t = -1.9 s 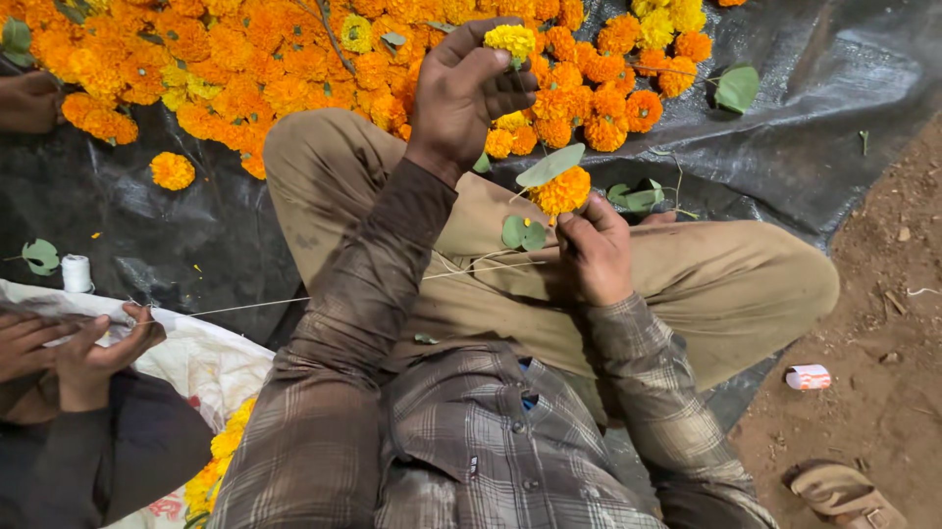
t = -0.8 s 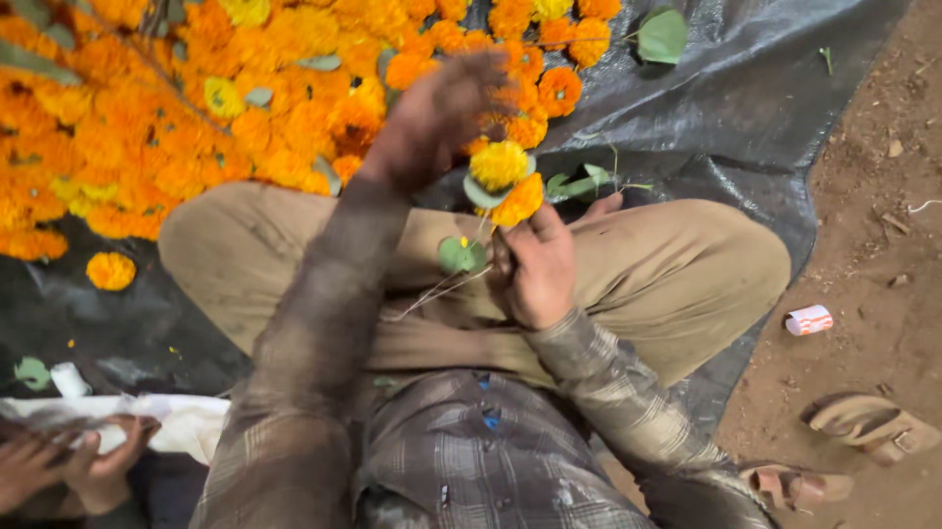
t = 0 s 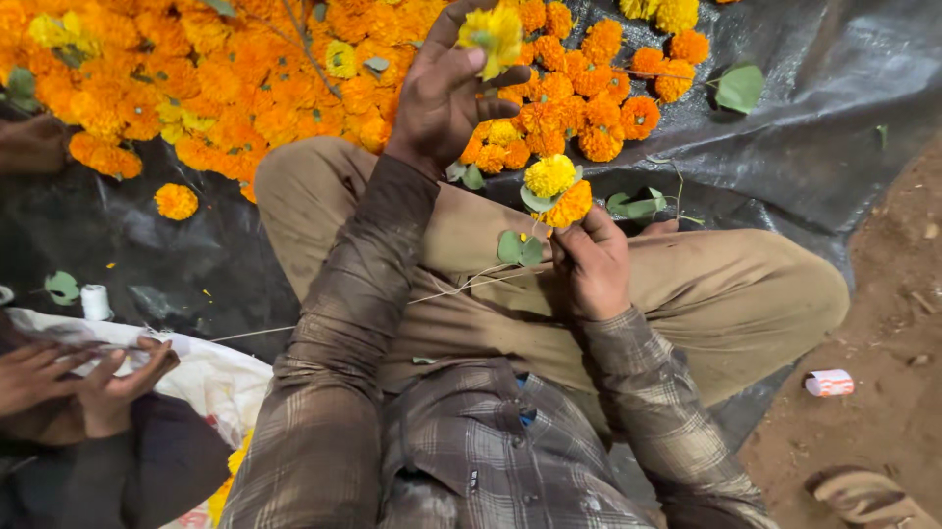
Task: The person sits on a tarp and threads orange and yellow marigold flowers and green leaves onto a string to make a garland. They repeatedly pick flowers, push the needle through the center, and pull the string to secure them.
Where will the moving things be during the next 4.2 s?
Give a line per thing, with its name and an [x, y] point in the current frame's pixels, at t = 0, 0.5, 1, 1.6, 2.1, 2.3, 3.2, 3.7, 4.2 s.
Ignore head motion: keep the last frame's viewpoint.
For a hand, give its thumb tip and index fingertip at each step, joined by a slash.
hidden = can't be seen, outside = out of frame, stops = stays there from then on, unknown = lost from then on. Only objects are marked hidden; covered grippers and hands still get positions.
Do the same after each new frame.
long needle with white string: [561, 231] [523, 120] [556, 232] [567, 229] [566, 235] [573, 230] [557, 237] [550, 73] [579, 247]
orange marigold: [570, 206] [567, 200] [558, 206] [580, 205] [580, 214] [587, 207] [561, 211] [556, 223] [594, 225]
yellow marigold: [551, 176] [545, 174] [538, 180] [571, 174] [571, 184] [575, 173] [541, 184] [546, 197] [583, 194]
yellow marigold: [490, 35] [500, 52] [491, 49] [578, 138] [579, 150] [584, 141] [537, 154] [557, 169] [594, 166]
yellow marigold: hidden hidden hidden hidden hidden [571, 26] [497, 72] [549, 135] [591, 133]
left hand: [474, 58]/[485, 10] [483, 59]/[482, 18] [481, 68]/[456, 10] [552, 133]/[551, 62] outside [562, 26]/[568, 1] [508, 103]/[492, 26] [541, 147]/[554, 85] [684, 28]/[663, 26]
right hand: [567, 222]/[558, 212] [566, 219]/[557, 210] [559, 224]/[553, 221] [571, 223]/[565, 216] [575, 227]/[569, 213] [575, 222]/[569, 212] [561, 229]/[554, 229] [556, 236]/[545, 233] [589, 235]/[575, 225]

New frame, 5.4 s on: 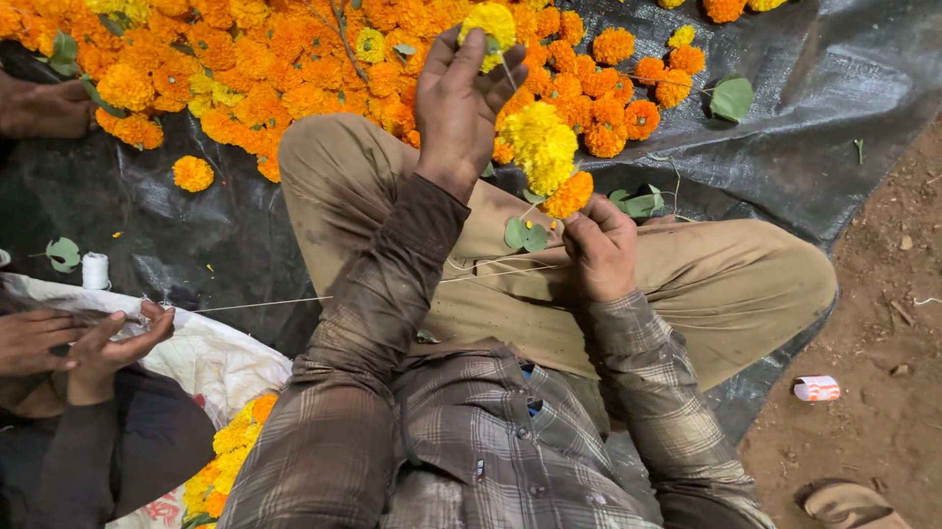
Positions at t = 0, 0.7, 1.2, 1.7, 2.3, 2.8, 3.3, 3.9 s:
long needle with white string: [509, 76] [567, 232] [598, 51] [588, 52] [507, 64] [509, 79] [548, 232] hidden
orange marigold: [568, 195] [577, 195] [605, 177] [609, 170] [571, 197] [569, 195] [553, 186] [461, 266]
yellow marigold: [551, 173] [565, 171] [616, 133] [612, 128] [554, 172] [554, 171] [548, 156] [471, 242]
yellow marigold: [546, 148] [567, 150] [618, 118] [616, 110] [551, 149] [553, 149] [550, 139] [477, 225]
yellow marigold: [533, 126] [565, 132] [617, 101] [610, 92] [542, 131] [543, 131] [546, 121] [491, 202]
yellow marigold: [487, 29] [551, 105] [611, 87] [603, 79] [533, 113] [532, 114] [541, 108] hidden
yellow marigold: hidden hidden hidden hidden hidden [498, 23] [537, 67] [510, 158]
left hand: [470, 37]/[475, 29] [539, 123]/[524, 83] [563, 50]/[573, 34] [533, 3]/outside [476, 11]/[480, 4] [500, 36]/[489, 2] [528, 88]/[534, 72] [530, 166]/[540, 143]
right hand: [574, 214]/[568, 219] [566, 225]/[560, 229] [577, 227]/[566, 220] [584, 220]/[574, 218] [576, 225]/[565, 218] [568, 225]/[561, 227] [547, 230]/[537, 231] [580, 208]/[570, 187]

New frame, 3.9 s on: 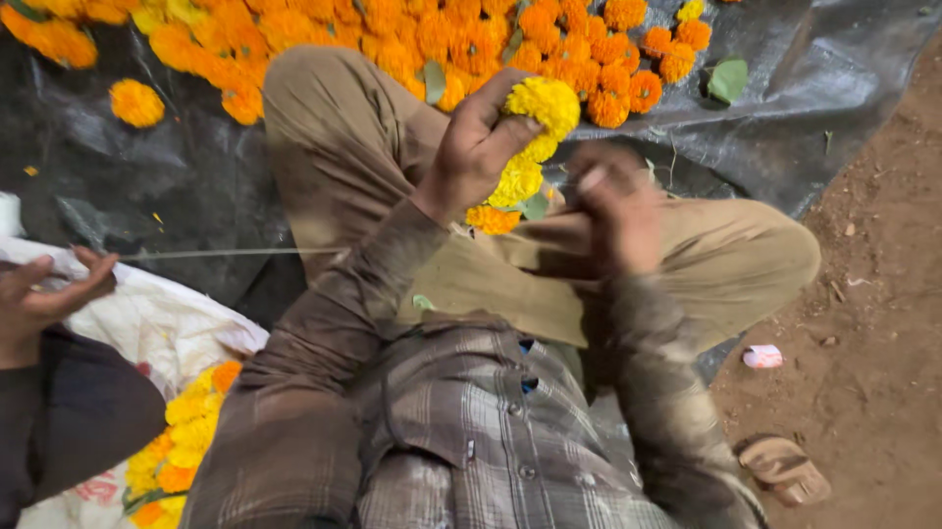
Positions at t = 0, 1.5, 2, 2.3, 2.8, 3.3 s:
long needle with white string: hidden hidden [598, 221] [623, 209] [589, 165] [562, 137]
orange marigold: [493, 219] hidden [54, 302] [54, 302] hidden hidden
yellow marigold: [509, 193] hidden hidden [104, 266] hidden hidden
yellow marigold: [520, 173] hidden hidden [134, 261] hidden hidden
yellow marigold: [533, 150] hidden hidden [157, 254] hidden hidden
yellow marigold: [542, 107] [200, 243] [193, 265] [193, 265] hidden hidden
orange marigold: hidden hidden hidden hidden [493, 44] outside
left hand: [541, 123]/[552, 98] [262, 232]/[267, 197] [279, 160]/[254, 148] [490, 47]/[498, 30] [490, 56]/[480, 29] [512, 6]/outside

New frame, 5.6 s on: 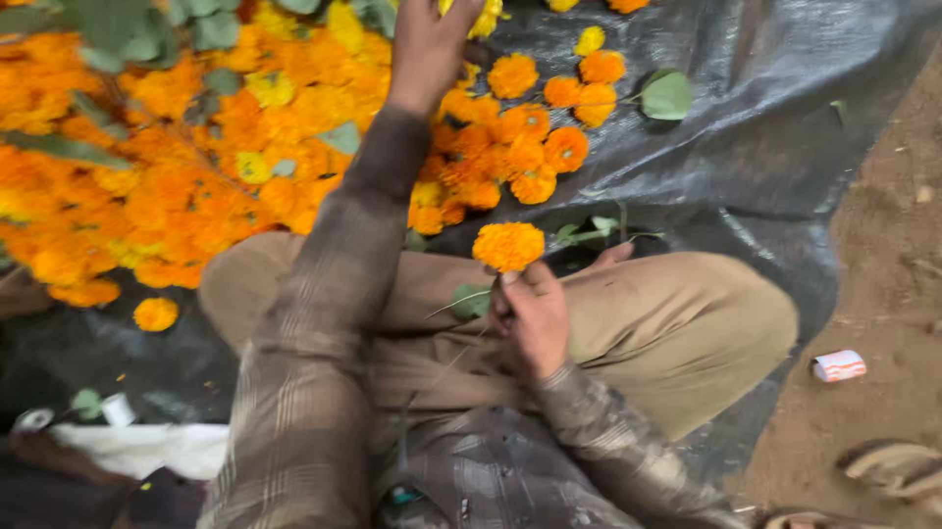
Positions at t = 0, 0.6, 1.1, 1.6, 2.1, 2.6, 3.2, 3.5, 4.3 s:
long needle with white string: [508, 275] [497, 330] [451, 285] [447, 284] [502, 355] [456, 283] [491, 340] [489, 304] [503, 169]
orange marigold: [508, 245] [492, 301] [490, 329] [491, 331] [491, 327] [482, 323] [481, 310] [470, 280] [518, 277]
yellow marigold: [474, 12] [349, 229] [335, 273] [340, 265] [355, 288] [365, 244] [439, 271] [452, 246] [515, 245]
left hand: [450, 8]/outside [347, 251]/[322, 201] [328, 288]/[321, 262] [332, 283]/[330, 258] [340, 288]/[337, 259] [335, 264]/[360, 231] [427, 276]/[441, 244] [453, 270]/[463, 246] unknown
right hand: [507, 276]/[500, 270] [501, 328]/[493, 315] [500, 355]/[494, 343] [501, 357]/[492, 341] [503, 352]/[494, 338] [489, 349]/[479, 328] [492, 337]/[481, 322] [499, 314]/[489, 316] [519, 295]/[506, 291]

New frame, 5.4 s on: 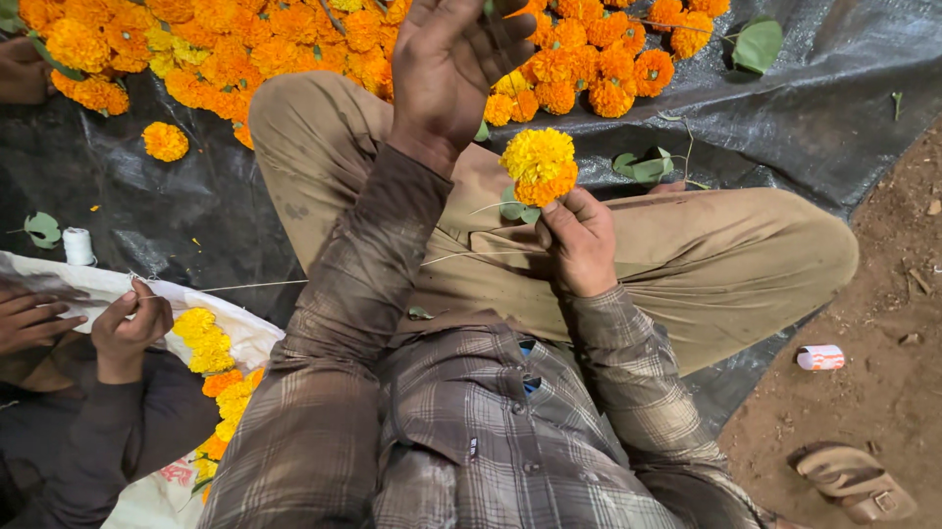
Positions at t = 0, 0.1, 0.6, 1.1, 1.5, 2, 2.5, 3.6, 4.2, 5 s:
long needle with white string: [515, 103] [521, 105] [574, 61] [595, 46] [529, 74] [497, 64] [498, 70] [590, 37] [505, 45] [501, 46]
orange marigold: [548, 184] [550, 184] [565, 179] [575, 176] [555, 182] [545, 190] [544, 188] [571, 187] [549, 188] [547, 187]
yellow marigold: [537, 154] [540, 155] [567, 151] [579, 148] [552, 155] [539, 163] [536, 162] [573, 159] [543, 162] [541, 162]
yellow marigold: hidden [490, 12] [569, 114] [584, 113] [545, 120] [525, 135] [523, 133] [577, 128] [532, 132] [531, 132]
yellow marigold: hidden hidden hidden hidden [498, 8] outside [468, 6] [583, 96] [524, 104] [523, 104]
left hand: outside [482, 32]/[497, 12] [552, 37]/outside unknown
right hand: [548, 199]/[541, 208] [551, 202]/[539, 203] [565, 194]/[552, 193] [571, 190]/[560, 186] [554, 199]/[545, 200] [549, 208]/[539, 210] [546, 208]/[538, 211] [569, 200]/[556, 199] [550, 206]/[539, 202] [551, 204]/[540, 202]

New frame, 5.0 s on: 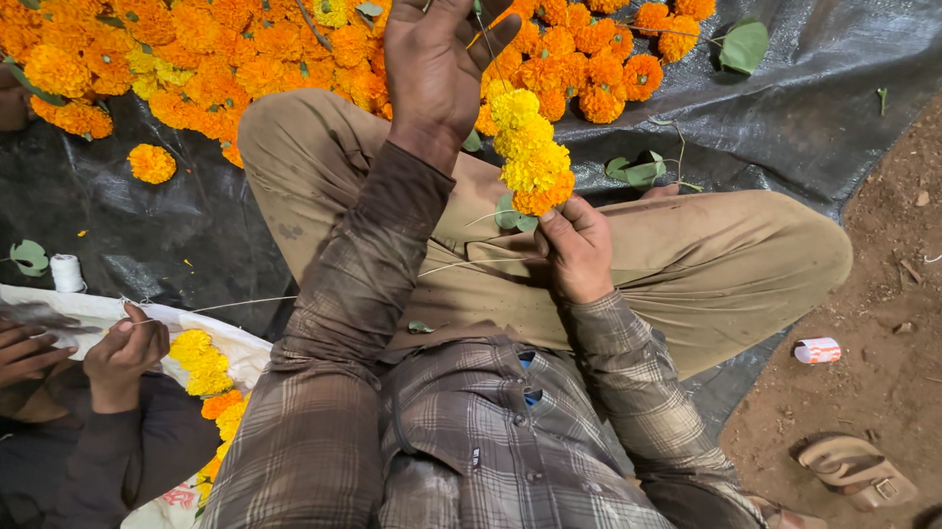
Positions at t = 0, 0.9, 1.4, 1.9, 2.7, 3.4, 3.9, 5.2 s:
long needle with white string: [490, 53] [548, 214] [556, 200] [547, 206] [533, 191] [531, 225] [529, 216] [502, 241]
orange marigold: [543, 193] [545, 193] [555, 180] [545, 189] [531, 169] [522, 204] [523, 195] [494, 225]
yellow marigold: [536, 168] [542, 165] [554, 154] [545, 163] [528, 143] [510, 180] [514, 170] [485, 199]
yellow marigold: [524, 138] [537, 132] [551, 126] [541, 133] [524, 115] [495, 153] [497, 143] [478, 175]
yellow marigold: [515, 110] [533, 104] [550, 100] [540, 109] [520, 92] [482, 132] [487, 121] [472, 152]
yellow marigold: hidden [523, 65] [551, 71] [539, 81] [519, 64] [473, 107] [477, 95] [468, 129]
broad green leaf: hidden hidden hidden hidden hidden [406, 32] [447, 28] [468, 114]
left hand: outside [522, 72]/[506, 25] unknown
right hand: [547, 210]/[537, 208] [546, 211]/[535, 208] [554, 197]/[545, 199] [544, 204]/[536, 207] [535, 187]/[522, 186] [528, 218]/[517, 214] [529, 210]/[519, 215] [501, 245]/[503, 258]

